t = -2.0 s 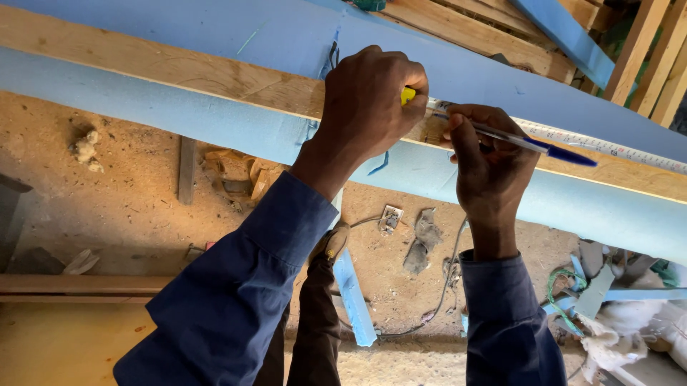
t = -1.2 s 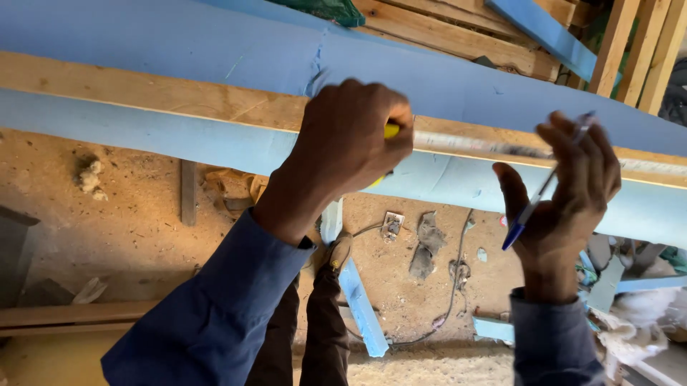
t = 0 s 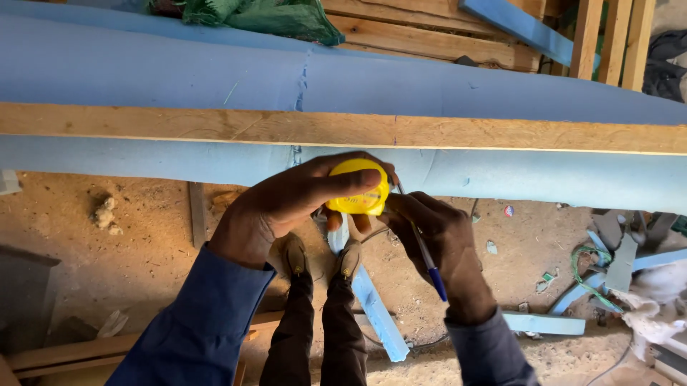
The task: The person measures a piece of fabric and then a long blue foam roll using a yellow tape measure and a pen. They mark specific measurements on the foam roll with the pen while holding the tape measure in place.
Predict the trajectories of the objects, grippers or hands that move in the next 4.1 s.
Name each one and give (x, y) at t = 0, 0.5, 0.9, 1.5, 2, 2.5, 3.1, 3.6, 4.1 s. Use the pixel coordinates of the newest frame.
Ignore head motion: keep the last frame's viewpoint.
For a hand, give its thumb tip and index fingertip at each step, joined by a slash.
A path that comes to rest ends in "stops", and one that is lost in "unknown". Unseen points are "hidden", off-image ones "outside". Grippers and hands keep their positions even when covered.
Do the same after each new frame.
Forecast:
yellow tape measure: (357, 187) (383, 127) (393, 77) (385, 90) stops
blue-capped ballpoint pen: (422, 244) (423, 248) (425, 234) (419, 232) (417, 230) (420, 221) (419, 227) (460, 179) (451, 147)
left hand: (376, 182)/(400, 178) (402, 149)/(401, 104) (420, 77)/(375, 83) (388, 124)/(374, 112) (386, 142)/(389, 121) (388, 146)/(390, 124) stops
right hand: (382, 215)/(379, 217) (395, 196)/(379, 207) (395, 202)/(371, 224) (391, 196)/(368, 221) (386, 195)/(368, 221) (386, 188)/(371, 220) (384, 189)/(371, 207) (425, 142)/(425, 126) (410, 123)/(407, 117)

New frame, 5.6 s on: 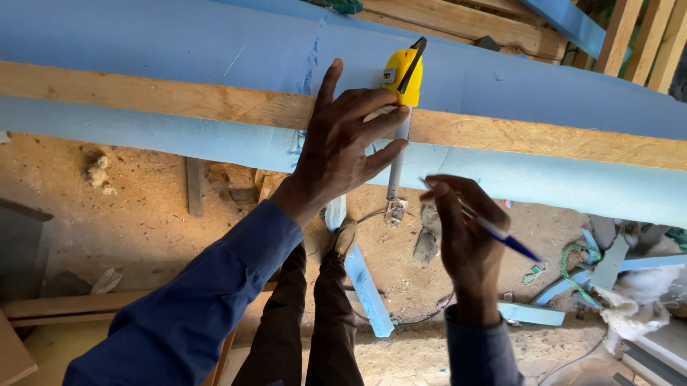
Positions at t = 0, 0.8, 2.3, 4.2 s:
yellow tape measure: (404, 76) (399, 70) (142, 71) outside
blue-capped ballpoint pen: (480, 219) (448, 215) (447, 123) hidden
left hand: (404, 139)/(406, 112) (419, 96)/(392, 71) (154, 82)/(169, 71) outside
right hand: (439, 185)/(428, 178) (431, 175)/(424, 182) (408, 87)/(407, 94) unknown

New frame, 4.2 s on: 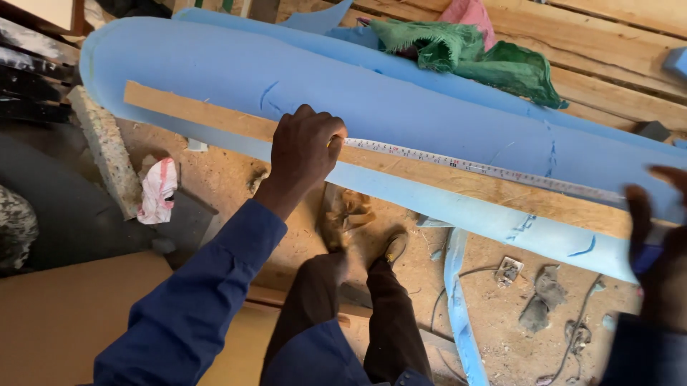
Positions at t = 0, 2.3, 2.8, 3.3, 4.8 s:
yellow tape measure: (331, 139) (149, 88) (164, 94) (157, 93) (107, 81)
blue-capped ballpoint pen: hidden hidden (390, 175) (391, 174) (375, 165)
left hand: (334, 143)/(337, 145) (156, 89)/(152, 95) (159, 94)/(157, 99) (162, 96)/(154, 100) (152, 108)/(147, 101)

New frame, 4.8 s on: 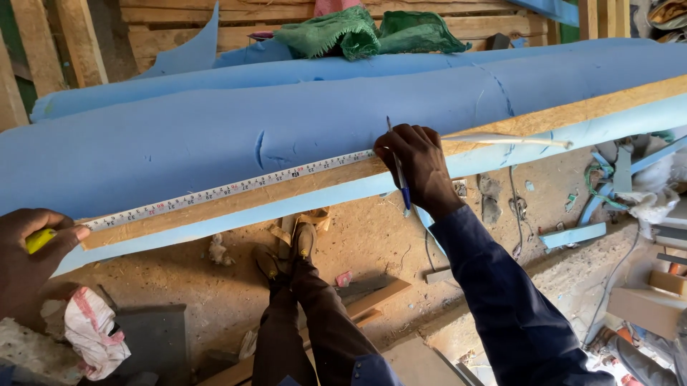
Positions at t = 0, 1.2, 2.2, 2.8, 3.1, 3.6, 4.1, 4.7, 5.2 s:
yellow tape measure: (40, 241) (45, 239) (46, 240) (72, 224) (107, 212) (118, 214) stops
blue-capped ballpoint pen: (398, 165) (437, 153) (435, 155) (203, 306) (160, 289) (140, 264) (142, 251) (138, 254) (136, 256)
left hand: (88, 240)/(72, 236) (87, 229)/(78, 236) (85, 228)/(75, 231) (101, 223)/(87, 215) (113, 217)/(104, 219) (107, 214)/(99, 224) (98, 217)/(93, 229) (91, 221)/(91, 232) (91, 219)/(95, 229)
right hand: (380, 149)/(380, 154) (412, 139)/(414, 144) (408, 142)/(408, 119) (148, 282)/(154, 261) (99, 265)/(115, 248) (93, 248)/(99, 239) stops

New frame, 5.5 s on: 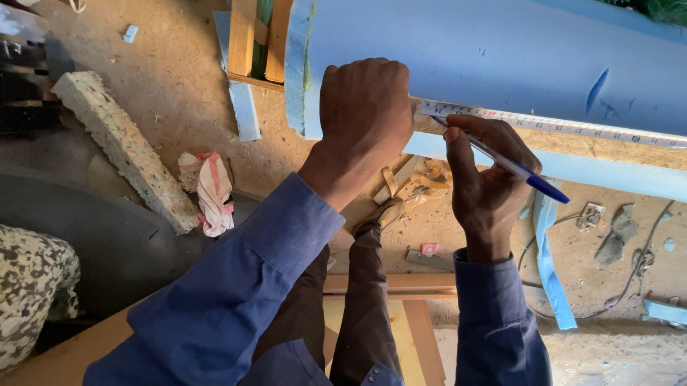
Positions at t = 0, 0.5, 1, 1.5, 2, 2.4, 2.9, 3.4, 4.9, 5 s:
yellow tape measure: (416, 105) (418, 105) (419, 104) (419, 105) (418, 104) (415, 104) (359, 196) (416, 163) (443, 59) (444, 60)
blue-capped ballpoint pen: (500, 160) (500, 160) (504, 155) (507, 155) (505, 153) (540, 162) (493, 240) (459, 258) (448, 197) (447, 198)
left hand: (403, 100)/(392, 109) (397, 99)/(392, 108) (383, 99)/(392, 112) (385, 98)/(393, 112) (393, 98)/(392, 112) (411, 98)/(390, 111) (395, 215)/(403, 202) (413, 187)/(431, 138) (444, 93)/(444, 92) (440, 97)/(438, 95)
right hand: (455, 127)/(447, 123) (454, 128)/(447, 124) (456, 127)/(448, 123) (456, 126)/(449, 124) (456, 126)/(448, 123) (515, 126)/(518, 110) (455, 203)/(457, 201) (420, 210)/(418, 211) (424, 147)/(403, 172) (424, 148)/(402, 172)

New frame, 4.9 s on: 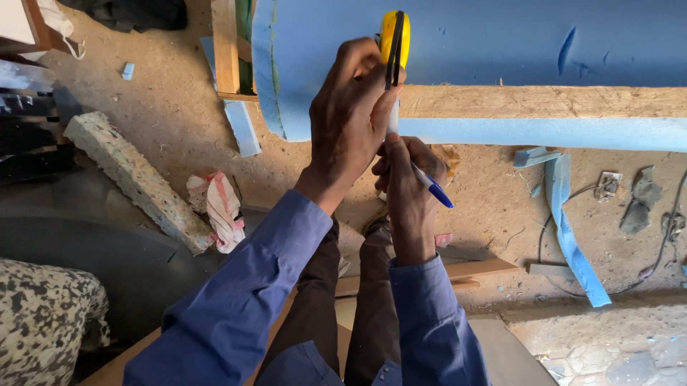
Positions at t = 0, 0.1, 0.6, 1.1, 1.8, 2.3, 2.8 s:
blue-capped ballpoint pen: (425, 179) (425, 179) (420, 181) (458, 142) (454, 136) (456, 145) (462, 169)
left hand: (398, 77)/(397, 76) (396, 82)/(393, 80) (392, 110)/(396, 80) stops
right hand: (394, 134)/(379, 160) (394, 134)/(378, 160) (394, 133)/(375, 155) (421, 116)/(419, 103) (415, 108)/(409, 101) (416, 119)/(409, 110) (418, 144)/(413, 137)

